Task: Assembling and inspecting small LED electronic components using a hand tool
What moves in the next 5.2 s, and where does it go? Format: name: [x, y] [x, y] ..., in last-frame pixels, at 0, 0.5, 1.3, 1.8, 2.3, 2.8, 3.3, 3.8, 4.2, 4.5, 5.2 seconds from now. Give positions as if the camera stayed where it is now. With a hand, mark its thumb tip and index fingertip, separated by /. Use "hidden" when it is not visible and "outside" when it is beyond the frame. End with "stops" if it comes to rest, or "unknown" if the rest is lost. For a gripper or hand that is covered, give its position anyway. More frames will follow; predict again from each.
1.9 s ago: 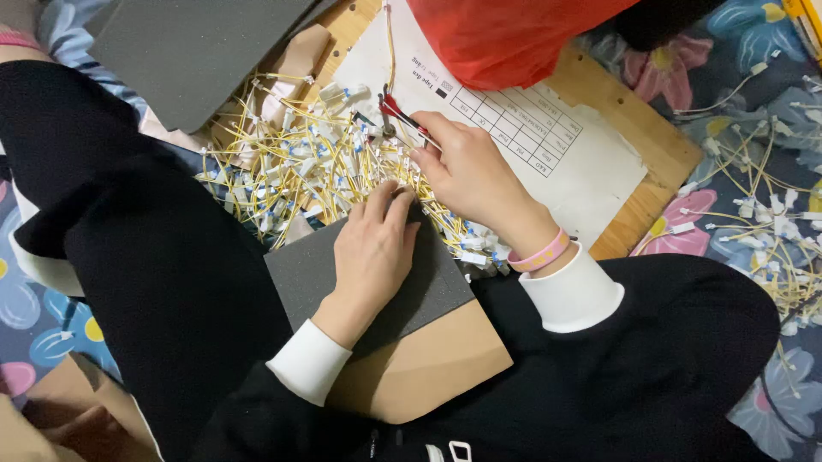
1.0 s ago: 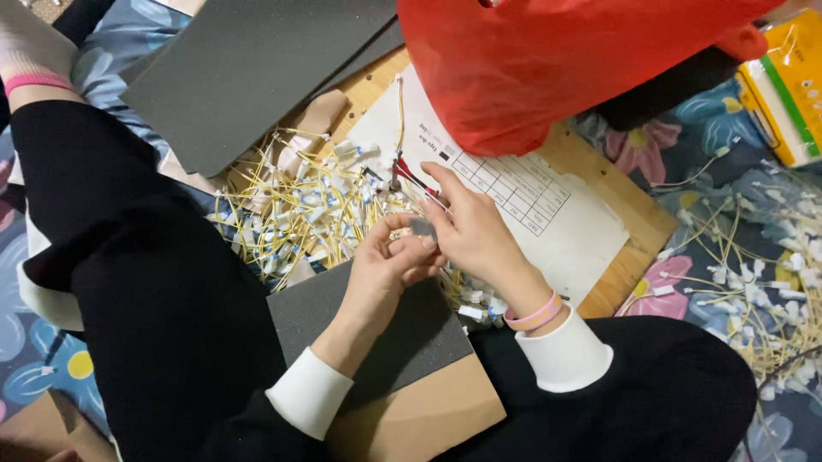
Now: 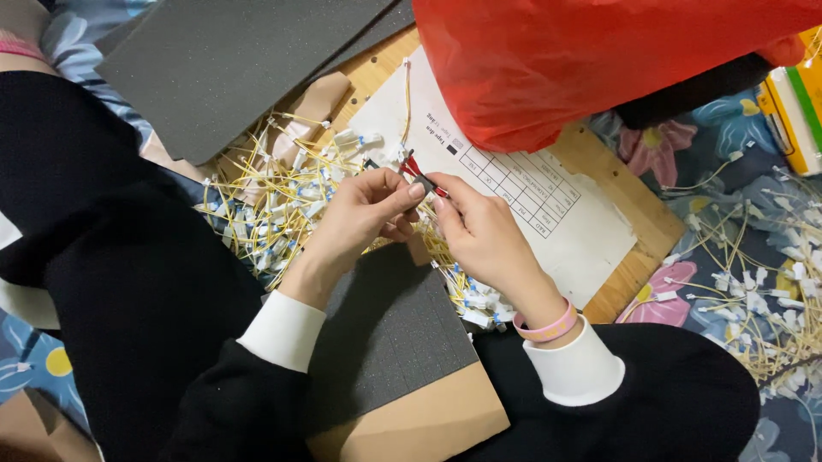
yellow wire with white connectors: [439, 196] [454, 198] [471, 212] [473, 210] [474, 216] [476, 226] [506, 209] [539, 203] stops
yellow wire with white connectors: hidden hidden hidden hidden hidden hidden hidden [450, 208] [428, 195] [432, 192] [438, 189]
small gray foam piece: [423, 186] [427, 190] [430, 185] [438, 200] [439, 202] [445, 227] [473, 199] [503, 188] stops
small gray foam piece: hidden hidden hidden hidden hidden hidden hidden hidden hidden [410, 257] [416, 286]
left hand: [418, 189]/[409, 199] [418, 198]/[405, 224] [428, 184]/[431, 182] [441, 210]/[440, 172] [411, 178]/[429, 168] [443, 255]/[459, 201] [461, 223]/[477, 184] [441, 208]/[439, 212] [386, 159]/[375, 162] [416, 279]/[408, 250] [429, 308]/[405, 301]
right hand: [443, 206]/[426, 177] [445, 194]/[440, 193] [455, 211]/[451, 213] [461, 209]/[455, 209] [450, 208]/[449, 214] [466, 231]/[458, 236] [494, 209]/[486, 207] [461, 221]/[438, 195] [441, 201]/[426, 193] [448, 206]/[427, 179] [435, 197]/[430, 172]

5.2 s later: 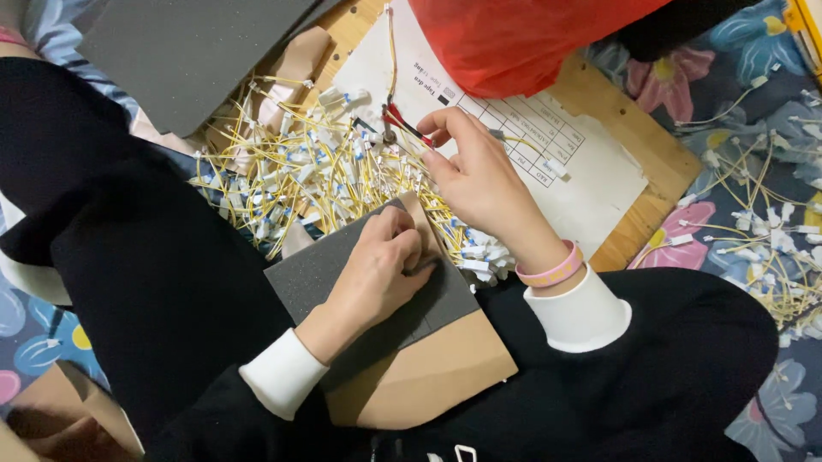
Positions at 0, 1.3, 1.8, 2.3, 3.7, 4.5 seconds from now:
yellow wire with white connectors: [428, 145] [425, 155] [430, 154] [435, 161] [451, 165] [505, 169]
small gray foam piece: [415, 250] [406, 149] [407, 149] [404, 160] [425, 161] hidden
left hand: [431, 272]/[404, 265] [396, 151]/[392, 154] [394, 151]/[388, 167] [383, 135]/[405, 145] [394, 147]/[411, 133] [411, 135]/[396, 139]
right hand: [425, 154]/[418, 127] [426, 163]/[418, 144] [431, 147]/[420, 151] [428, 161]/[419, 164] [443, 164]/[435, 171] [411, 171]/[387, 133]

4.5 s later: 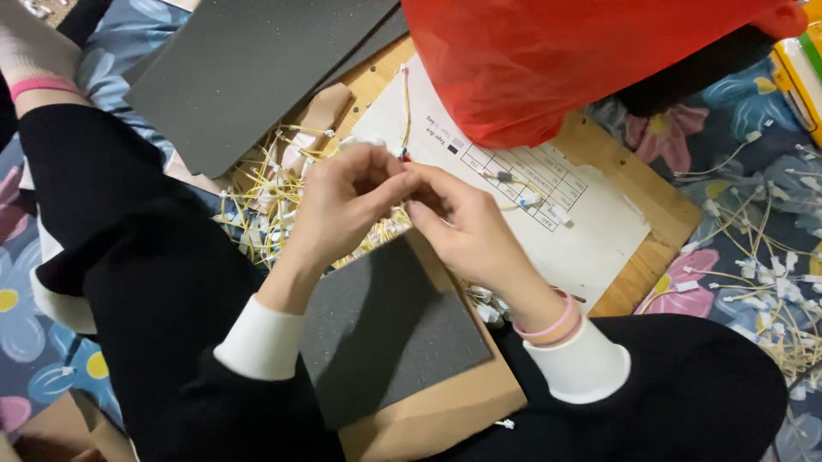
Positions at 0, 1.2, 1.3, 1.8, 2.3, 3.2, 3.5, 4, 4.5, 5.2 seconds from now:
gray foam sheet with brown backing: [402, 344] [399, 352] [400, 351] [404, 365] [407, 355] stops
yellow wire with white connectors: [414, 180] [430, 192] [431, 193] [433, 191] [431, 197] [428, 196] [427, 199] [435, 203] [441, 203] [424, 208]
small gray foam piece: hidden hidden hidden hidden [411, 255] [401, 192] [408, 192] [415, 187] [412, 179] [398, 199]
left hand: [417, 179]/[404, 182] [398, 265]/[397, 242] [399, 264]/[393, 247] [414, 275]/[402, 261] [411, 271]/[397, 253] [401, 200]/[388, 205] [404, 199]/[393, 207] [414, 186]/[395, 201] [357, 150]/[405, 185] [366, 171]/[388, 178]
right hand: [416, 211]/[396, 177] [429, 196]/[426, 172] [430, 197]/[423, 175] [428, 200]/[424, 182] [428, 205]/[426, 187] [428, 199]/[421, 186] [428, 198]/[421, 188] [425, 205]/[426, 177] [432, 204]/[422, 206] [419, 205]/[410, 208]

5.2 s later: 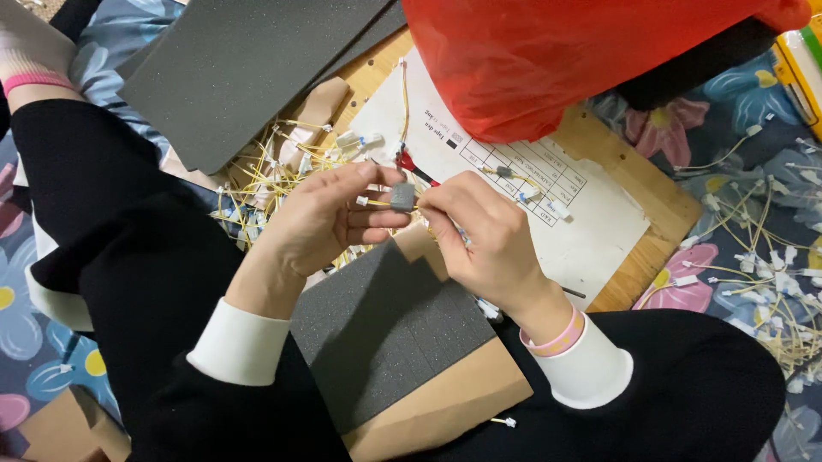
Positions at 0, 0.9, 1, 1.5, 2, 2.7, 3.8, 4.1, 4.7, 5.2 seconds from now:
yellow wire with white connectors: [428, 205] [444, 232] [442, 231] [530, 186] hidden hidden hidden hidden hidden hidden
yellow wire with white connectors: [406, 105] [406, 105] [406, 105] [422, 112] [437, 143] [416, 180] [421, 180] stops
small gray foam piece: [402, 196] [421, 230] [440, 220] [501, 189] hidden hidden hidden hidden hidden hidden
small gray foam piece: hidden hidden hidden hidden hidden hidden hidden hidden [394, 256] [383, 211]
left hand: [369, 167]/[391, 175] [428, 240]/[439, 217] [424, 237]/[428, 221] [426, 144]/[410, 140] [458, 223]/[453, 228] [378, 267]/[380, 233] [389, 284]/[385, 261] [389, 285]/[381, 261] [390, 279]/[380, 256] [378, 231]/[365, 227]
right hand: [423, 202]/[414, 206] [439, 223]/[427, 238] [431, 236]/[422, 246] [525, 189]/[525, 161] [439, 151]/[430, 130] [418, 184]/[410, 173] [419, 188]/[413, 159] [425, 186]/[420, 160] [422, 189]/[421, 166] [422, 192]/[420, 171]

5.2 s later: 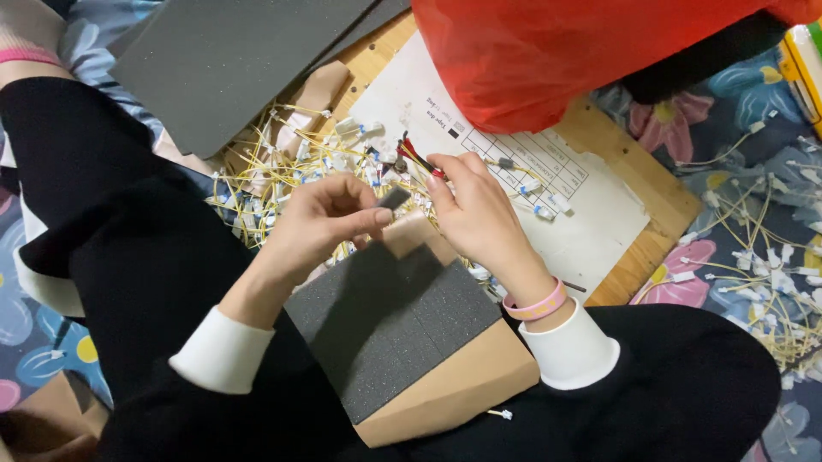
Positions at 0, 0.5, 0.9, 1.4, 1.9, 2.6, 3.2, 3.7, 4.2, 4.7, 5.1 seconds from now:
yellow wire with white connectors: [434, 171] [435, 173] [433, 172] [438, 172] [437, 188] [438, 197] [444, 207] [429, 206] [488, 163] hidden hidden
small gray foam piece: [393, 199] [418, 171] [420, 172] [412, 164] [410, 197] [413, 189] [422, 204] [401, 204] [463, 156] hidden hidden
left hand: [388, 219]/[374, 215] [411, 178]/[398, 184] [418, 168]/[404, 184] [389, 170]/[415, 209] [409, 202]/[415, 158] [366, 150]/[399, 138] [422, 229]/[427, 166] [406, 222]/[412, 164] [377, 170]/[383, 164] [370, 187]/[357, 182] [417, 125]/[402, 145]
right hand: [432, 180]/[430, 160] [436, 178]/[434, 169] [436, 181]/[432, 169] [436, 161]/[434, 158] [429, 186]/[427, 184] [433, 200]/[431, 200] [443, 208]/[430, 210] [429, 212]/[424, 204] [483, 169]/[479, 166] [432, 185]/[411, 162] [436, 170]/[424, 155]

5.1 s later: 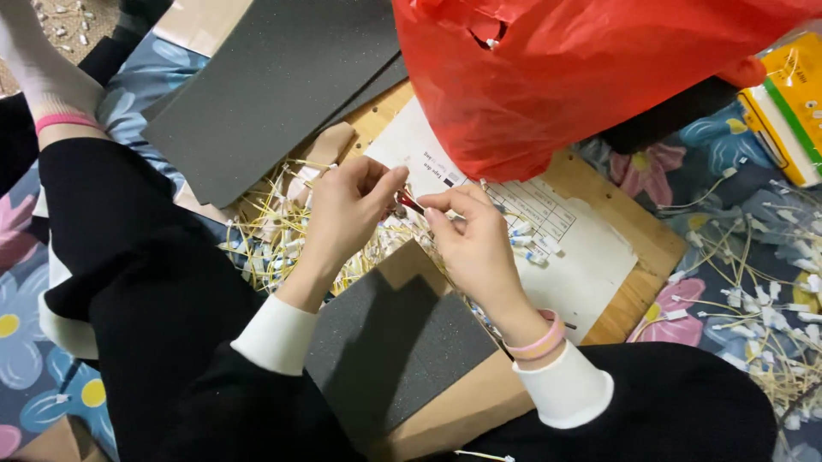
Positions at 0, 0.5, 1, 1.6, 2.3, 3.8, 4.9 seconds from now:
yellow wire with white connectors: [424, 209] [431, 218] [429, 214] [430, 218] [436, 220] [435, 252] [478, 203]
small gray foam piece: hidden hidden [365, 292] [413, 215] [412, 217] [413, 250] [456, 194]
left hand: [409, 175]/[396, 192] [370, 306]/[378, 271] [367, 298]/[361, 288] [409, 221]/[405, 224] [399, 230]/[398, 261] [411, 263]/[422, 225] [414, 238]/[414, 218]
right hand: [427, 214]/[416, 201] [426, 226]/[423, 202] [424, 222]/[421, 203] [425, 227]/[420, 215] [433, 214]/[425, 215] [439, 254]/[427, 253] [475, 212]/[478, 208]

